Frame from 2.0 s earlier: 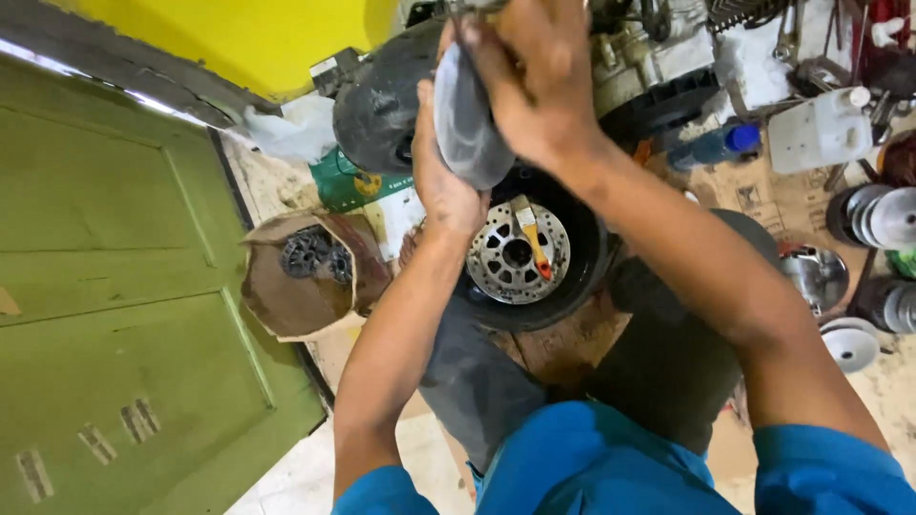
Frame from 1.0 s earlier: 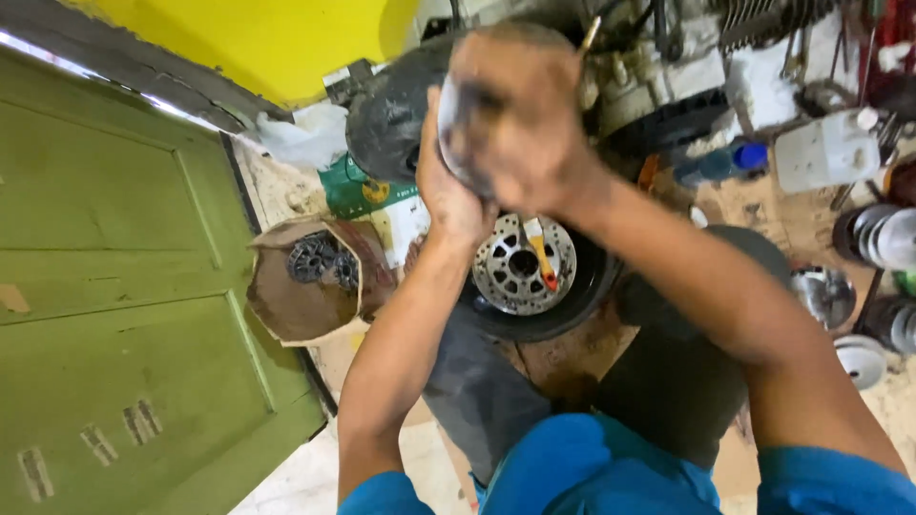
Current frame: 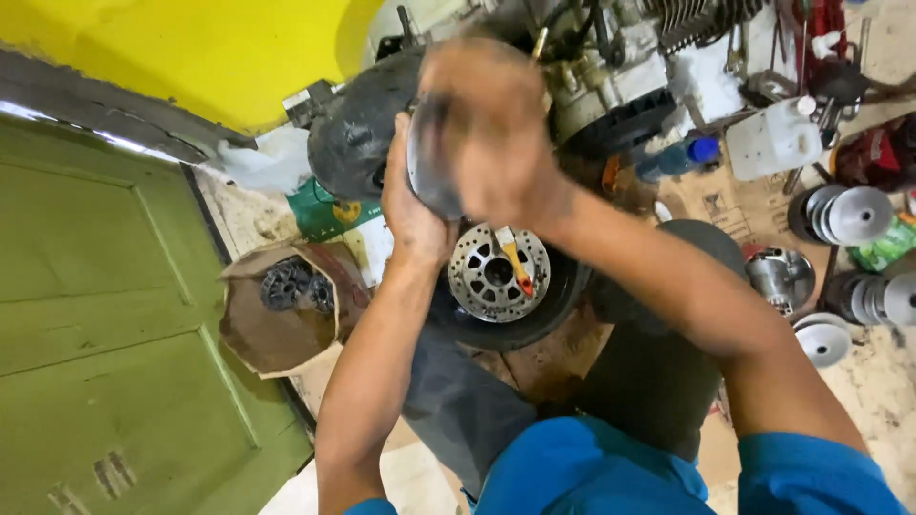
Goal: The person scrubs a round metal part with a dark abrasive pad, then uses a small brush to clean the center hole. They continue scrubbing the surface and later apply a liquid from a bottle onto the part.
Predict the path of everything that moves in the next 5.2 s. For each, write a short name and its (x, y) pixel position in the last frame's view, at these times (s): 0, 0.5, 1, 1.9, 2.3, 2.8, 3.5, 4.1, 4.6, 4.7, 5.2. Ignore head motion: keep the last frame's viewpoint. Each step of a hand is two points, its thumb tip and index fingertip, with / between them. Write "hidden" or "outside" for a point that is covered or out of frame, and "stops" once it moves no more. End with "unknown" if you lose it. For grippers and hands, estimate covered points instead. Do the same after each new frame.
round silver metal pulley disc: (444, 154) (447, 152) (440, 138) (440, 148) (429, 141) (387, 126) (417, 142) (408, 139) (417, 140) (415, 150) (402, 137)
dark abrasive pad: (439, 117) (463, 67) (437, 63) (442, 116) (427, 76) (462, 82) (452, 88) (399, 151) (416, 115) (414, 112) (416, 130)
left hand: (402, 130)/(442, 114) (391, 127)/(441, 84) (396, 124)/(436, 104) (397, 125)/(433, 108) (382, 140)/(427, 110) (315, 133)/(370, 59) (324, 140)/(423, 66) (350, 131)/(431, 97) (372, 134)/(411, 123) (364, 139)/(413, 83) (356, 147)/(405, 130)
right hand: (429, 118)/(435, 107) (453, 115)/(449, 104) (431, 83)/(451, 88) (432, 111)/(434, 67) (406, 123)/(426, 87) (461, 102)/(482, 110) (453, 105)/(474, 111) (379, 142)/(378, 117) (400, 119)/(402, 74) (392, 130)/(412, 116) (400, 130)/(404, 119)

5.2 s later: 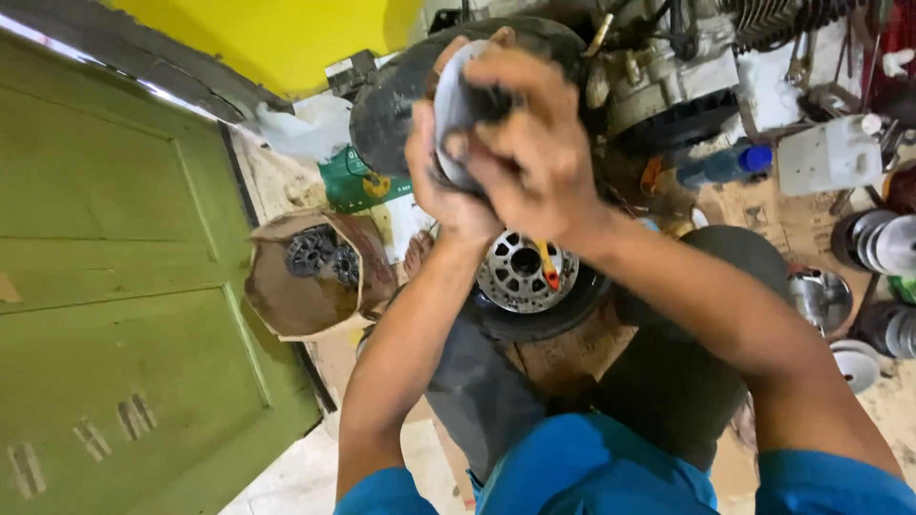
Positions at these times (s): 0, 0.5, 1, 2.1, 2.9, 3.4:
round silver metal pulley disc: (469, 114) (480, 118) (490, 129) (482, 132) (499, 137) (487, 136)
dark abrasive pad: (487, 109) (491, 126) (506, 75) (494, 109) (516, 53) (499, 73)
left hand: (422, 120)/(473, 107) (440, 113)/(490, 105) (445, 102)/(489, 88) (430, 104)/(490, 98) (448, 121)/(492, 115) (436, 116)/(490, 105)
right hand: (470, 107)/(477, 95) (484, 109)/(493, 89) (492, 43)/(513, 70) (480, 114)/(492, 91) (495, 69)/(500, 65) (479, 109)/(501, 60)

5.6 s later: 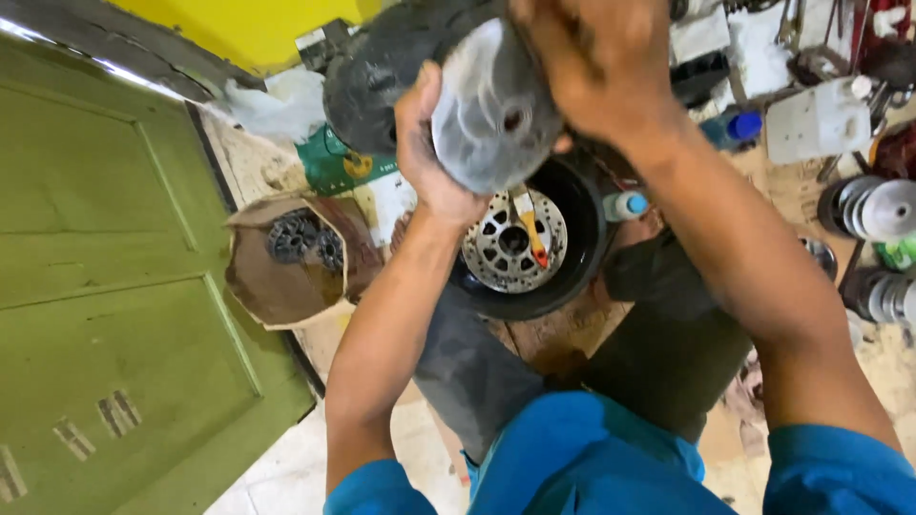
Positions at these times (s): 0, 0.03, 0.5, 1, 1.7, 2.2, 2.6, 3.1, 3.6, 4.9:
round silver metal pulley disc: (497, 109) (494, 118) (480, 103) (491, 102) (469, 104) (464, 100) (485, 106) (468, 92) (467, 112) (417, 102)
dark abrasive pad: (532, 27) (533, 27) (524, 17) (508, 44) (487, 81) (499, 41) (510, 16) (459, 111) (511, 37) (478, 76)
left hand: (419, 88)/(465, 101) (416, 91)/(460, 111) (390, 88)/(470, 51) (421, 83)/(487, 58) (419, 95)/(463, 43) (400, 93)/(441, 32) (426, 88)/(469, 68) (411, 84)/(447, 88) (390, 90)/(461, 58) (328, 114)/(406, 25)

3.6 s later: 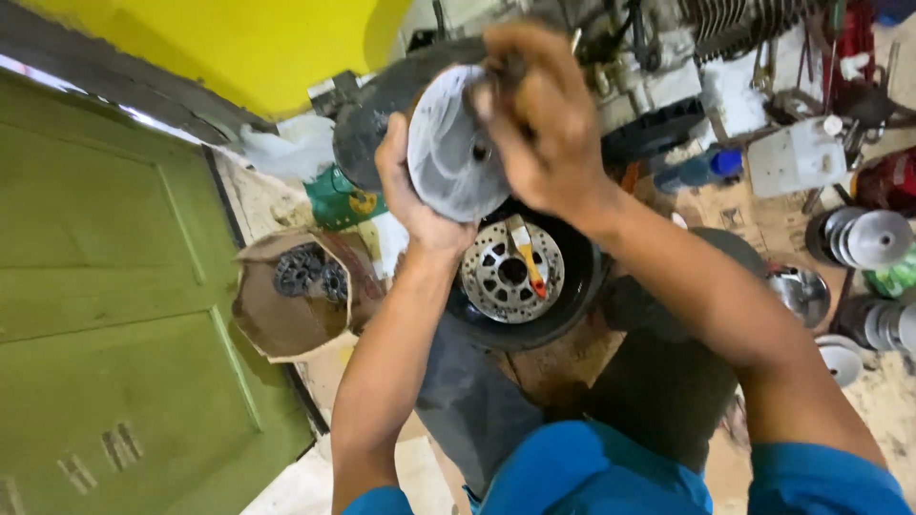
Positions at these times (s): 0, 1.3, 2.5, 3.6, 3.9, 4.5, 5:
round silver metal pulley disc: (461, 143) (415, 135) (465, 124) (419, 120) (418, 129) (419, 136) (441, 137)
dark abrasive pad: (498, 77) (470, 111) hidden (458, 84) (473, 110) (479, 102) (469, 78)
left hand: (390, 125)/(454, 96) (334, 147)/(405, 69) (391, 108)/(457, 73) (350, 119)/(414, 93) (341, 137)/(410, 90) (345, 144)/(407, 82) (387, 134)/(440, 130)
right hand: (492, 68)/(503, 74) (468, 111)/(476, 71) unknown

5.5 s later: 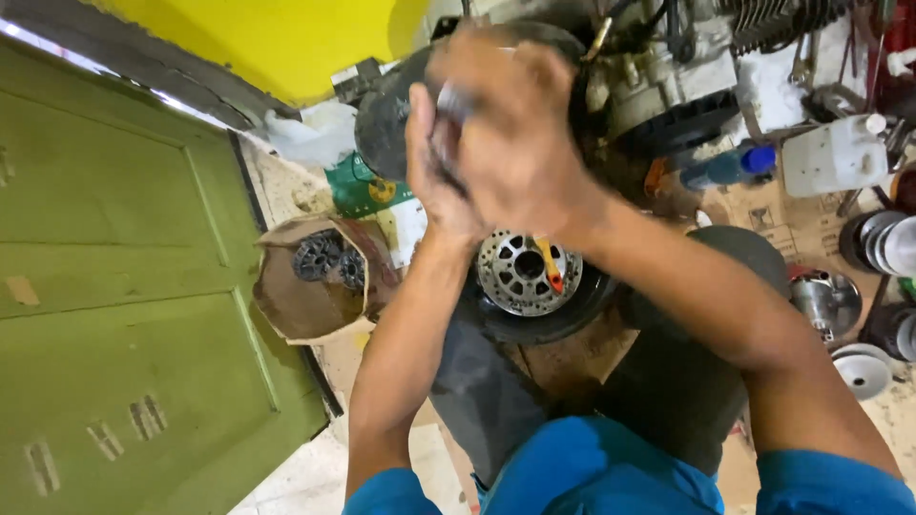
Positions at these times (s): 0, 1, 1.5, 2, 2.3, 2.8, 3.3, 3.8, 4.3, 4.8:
round silver metal pulley disc: (464, 126) (436, 120) (463, 117) (485, 123) (483, 130) (446, 118) (480, 138) (497, 137) (491, 141) (502, 143)
dark abrasive pad: (455, 112) (500, 100) (513, 49) (499, 70) (490, 84) (491, 217) (491, 272) (500, 269) (500, 269) (484, 262)
left hand: (407, 102)/(477, 89) (357, 125)/(424, 67) (398, 118)/(460, 72) (430, 124)/(466, 122) (442, 118)/(474, 127) (366, 112)/(399, 77) (419, 106)/(465, 82) (421, 106)/(517, 73) (417, 112)/(483, 91) unknown
right hand: (452, 103)/(456, 61) (480, 109)/(497, 108) (510, 41)/(520, 52) unknown

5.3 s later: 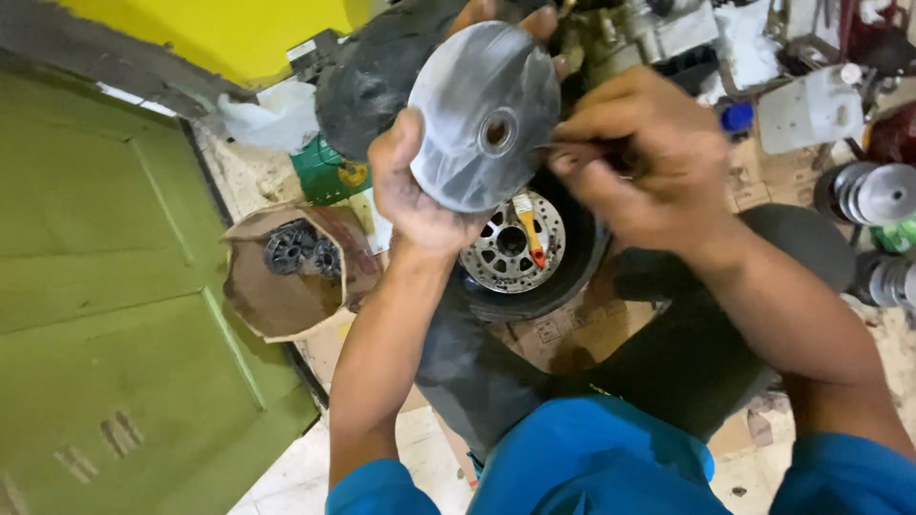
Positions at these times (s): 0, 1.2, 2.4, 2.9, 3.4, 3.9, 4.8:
round silver metal pulley disc: (484, 117) (507, 114) (464, 121) (461, 130) (458, 120) (451, 126) (441, 131)
dark abrasive pad: (572, 147) (536, 108) (483, 117) (480, 127) (479, 129) (497, 103) (479, 136)
left hand: (403, 126)/(480, 56) (518, 136)/(491, 31) (395, 115)/(467, 63) (393, 108)/(461, 78) (388, 128)/(456, 49) (373, 143)/(433, 34) (405, 170)/(425, 40)
right hand: (564, 151)/(570, 139) (547, 132)/(562, 78) (499, 149)/(494, 132) (509, 132)/(504, 141) (506, 149)/(492, 147) (511, 138)/(499, 132) (490, 171)/(482, 157)

